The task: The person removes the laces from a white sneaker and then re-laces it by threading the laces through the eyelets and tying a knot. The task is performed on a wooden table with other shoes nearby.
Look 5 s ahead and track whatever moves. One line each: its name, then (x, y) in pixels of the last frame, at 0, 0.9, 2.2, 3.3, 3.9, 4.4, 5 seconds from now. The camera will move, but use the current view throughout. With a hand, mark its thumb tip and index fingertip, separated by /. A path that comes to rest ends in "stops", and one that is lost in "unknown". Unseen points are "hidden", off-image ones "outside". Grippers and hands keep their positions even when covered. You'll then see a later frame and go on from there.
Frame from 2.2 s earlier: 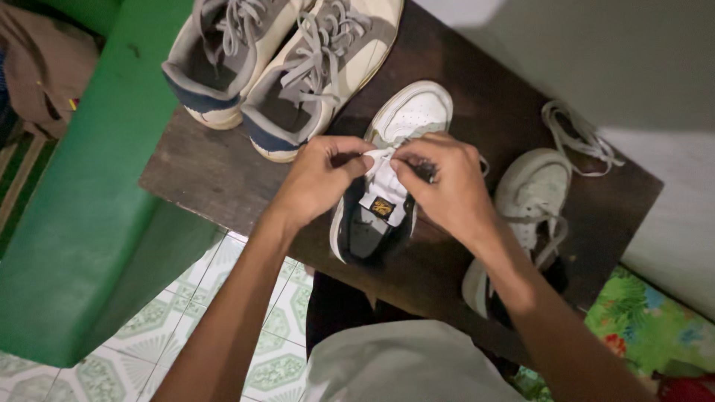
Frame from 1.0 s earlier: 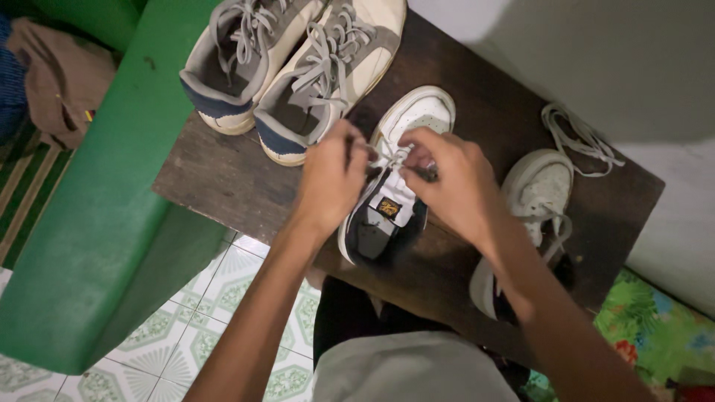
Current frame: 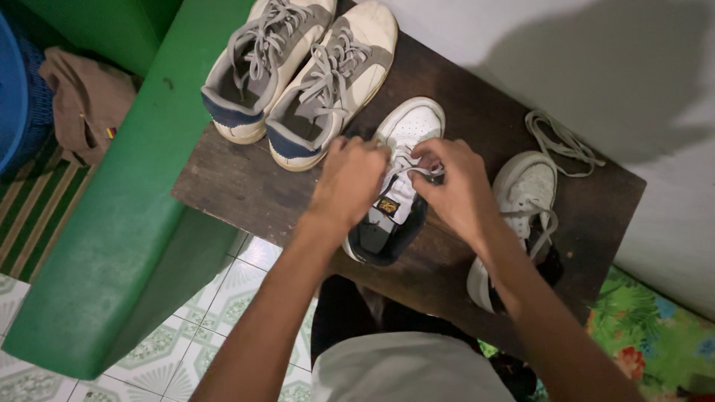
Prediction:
white shoelace threaded in the sneaker: (402, 163) (388, 168) (388, 169) (398, 157) (395, 162) (399, 166) (421, 171)
left hand: (376, 167)/(383, 164) (250, 176)/(257, 196) (278, 176)/(293, 192) (381, 159)/(374, 165) (362, 174)/(362, 176) (346, 166)/(344, 191) (294, 86)/(289, 134)
right hand: (412, 178)/(418, 156) (408, 182)/(455, 147) (408, 188)/(462, 148) (419, 183)/(417, 168) (414, 174)/(415, 166) (497, 193)/(496, 209) outside

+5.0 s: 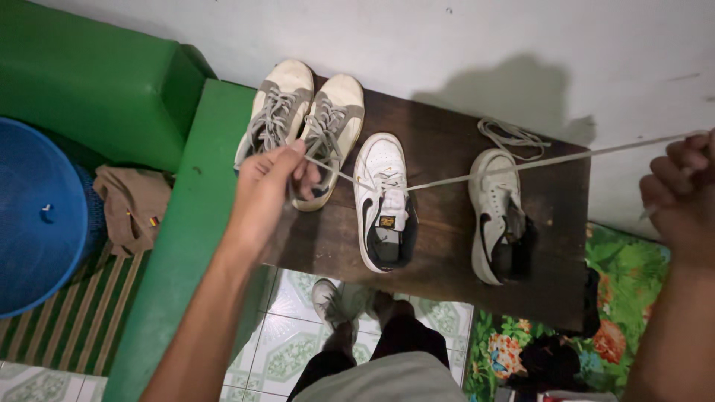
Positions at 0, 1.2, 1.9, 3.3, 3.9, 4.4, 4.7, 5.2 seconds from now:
white shoelace threaded in the sneaker: (397, 185) (392, 186) (395, 176) (414, 164) (408, 177) (418, 173) (415, 173) (399, 186)
left hand: (297, 149)/(299, 179) (354, 203)/(351, 185) (361, 172)/(375, 178) (355, 156)/(355, 159) (353, 165)/(342, 156) (425, 171)/(424, 174) (414, 172)/(420, 173) (400, 207)/(400, 198)
right hand: (709, 144)/(700, 164) (483, 122)/(472, 131) (449, 161)/(444, 161) (579, 137)/(565, 130) (530, 149)/(519, 142) (434, 165)/(436, 158) (424, 165)/(422, 158) (412, 213)/(416, 202)

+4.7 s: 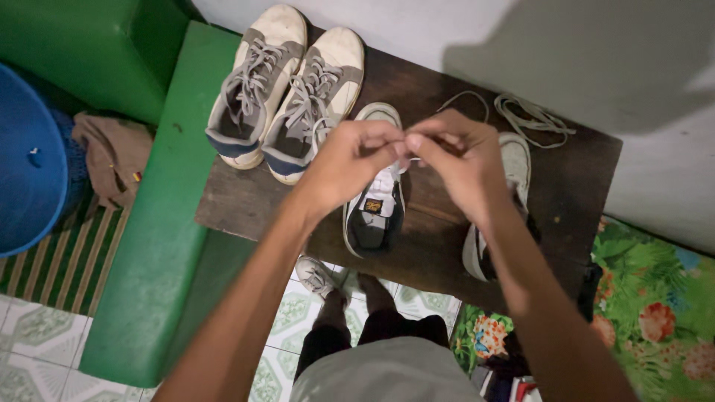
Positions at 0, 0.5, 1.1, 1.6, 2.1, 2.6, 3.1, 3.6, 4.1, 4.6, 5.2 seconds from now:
white sneaker with black swoosh and yellow tongue label: (374, 186) (379, 177) (381, 178) (384, 175) (383, 177) (382, 179) (381, 175) (382, 174) (381, 173) (382, 172) (379, 178)
white shoelace threaded in the sneaker: (402, 151) (389, 162) (387, 163) (393, 160) (398, 166) (408, 170) (407, 165) (410, 166) (409, 169) (410, 167) (401, 168)
left hand: (400, 150)/(408, 152) (387, 186)/(389, 175) (399, 183)/(399, 179) (400, 178)/(400, 174) (398, 176)/(396, 162) (407, 180)/(397, 173) (410, 185)/(397, 173) (404, 183)/(396, 172) (404, 185)/(397, 169) (384, 197)/(372, 179) (373, 194)/(359, 180)
right hand: (413, 142)/(412, 133) (400, 193)/(406, 181) (416, 188)/(413, 183) (414, 187)/(412, 180) (412, 183)/(409, 180) (467, 200)/(472, 190) (425, 190)/(421, 185) (433, 192)/(432, 178) (426, 190)/(426, 185) (490, 199)/(485, 195) (418, 184)/(418, 170)

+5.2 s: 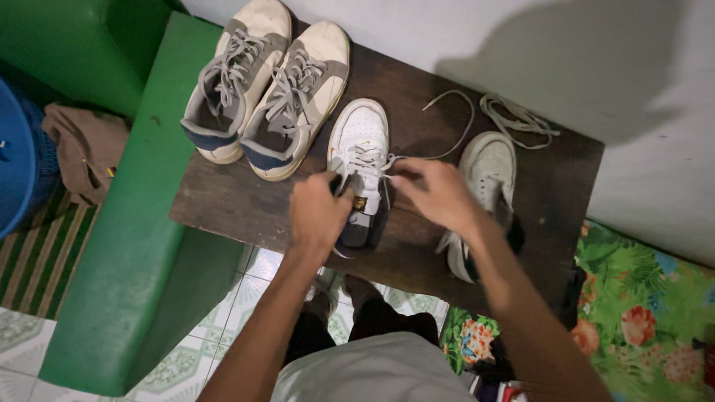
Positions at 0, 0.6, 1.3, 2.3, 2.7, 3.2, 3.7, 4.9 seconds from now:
white shoelace threaded in the sneaker: (380, 165) (376, 165) (379, 163) (345, 153) (338, 157) (341, 161) (342, 157) (354, 159)
left hand: (351, 192)/(337, 177) (344, 190)/(334, 183) (341, 175)/(333, 165) (324, 173)/(333, 167) (327, 171)/(335, 161) (324, 177)/(337, 163) (329, 168)/(337, 162) (333, 166)/(336, 165)
right hand: (396, 182)/(398, 168) (416, 217)/(414, 223) (435, 112)/(436, 107) (351, 166)/(347, 158) (344, 167)/(344, 160) (345, 172)/(343, 164) (342, 165)/(337, 147) (361, 183)/(372, 126)

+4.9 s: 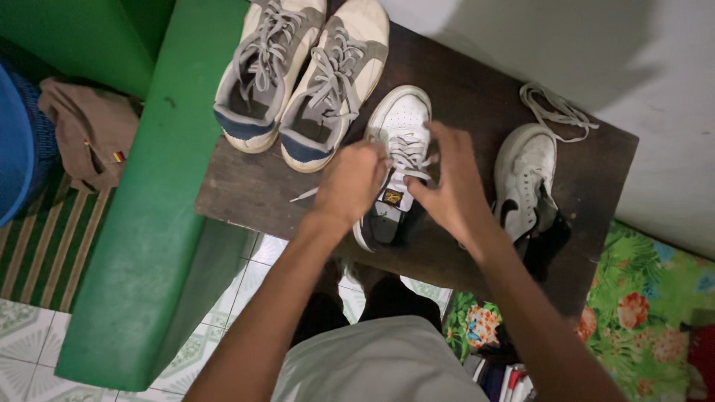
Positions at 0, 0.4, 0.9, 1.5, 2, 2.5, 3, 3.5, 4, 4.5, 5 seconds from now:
white shoelace threaded in the sneaker: (402, 159) (387, 164) (400, 157) (394, 158) (392, 158) (400, 165) (415, 167) (423, 160) (408, 169) (402, 155) (399, 156)
left hand: (380, 165)/(381, 164) (255, 166)/(263, 174) (355, 170)/(359, 151) (337, 170)/(339, 178) (287, 161)/(289, 192) (204, 101)/(219, 146) (265, 98)/(277, 137) (428, 153)/(429, 147) (378, 179)/(377, 176) (284, 182)/(296, 190) (287, 173)/(297, 184)
right hand: (410, 185)/(429, 125) (401, 182)/(440, 119) (398, 184)/(429, 121) (401, 184)/(434, 125) (425, 194)/(422, 198) (581, 144)/(577, 137) (622, 139)/(634, 123) (454, 205)/(447, 166) (455, 210)/(437, 200) (471, 182)/(469, 172) (478, 178)/(475, 181)

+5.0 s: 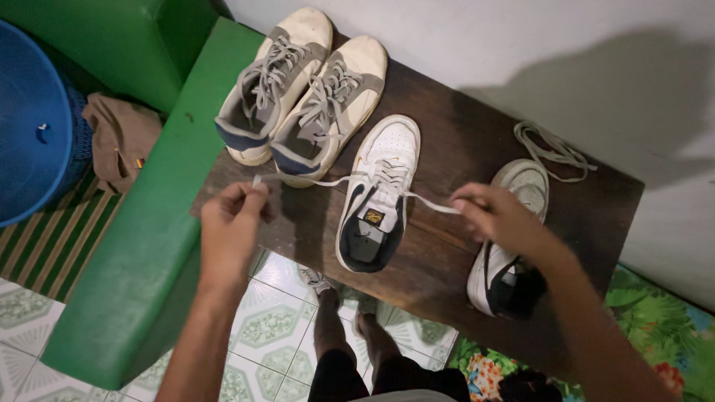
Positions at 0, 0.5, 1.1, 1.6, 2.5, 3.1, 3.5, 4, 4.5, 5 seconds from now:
white shoelace threaded in the sneaker: (383, 182) (382, 181) (417, 187) (409, 162) (402, 188) (400, 182) (383, 182) (378, 191) (388, 202) (389, 201)
left hand: (262, 187)/(271, 198) (280, 190)/(290, 193) (413, 160)/(424, 181) (391, 149)/(403, 157) (351, 203)/(358, 211) (339, 205)/(357, 173) (341, 186)/(339, 211) (372, 212)/(383, 206) (400, 228)/(396, 229) (389, 215)/(386, 218)
right hand: (460, 209)/(458, 212) (523, 174)/(517, 177) (448, 182)/(435, 158) (447, 186)/(440, 170) (572, 134)/(575, 133) (492, 172)/(526, 135) (392, 231)/(404, 197) (403, 226)/(410, 193) (415, 260)/(399, 250) (392, 262)/(385, 257)

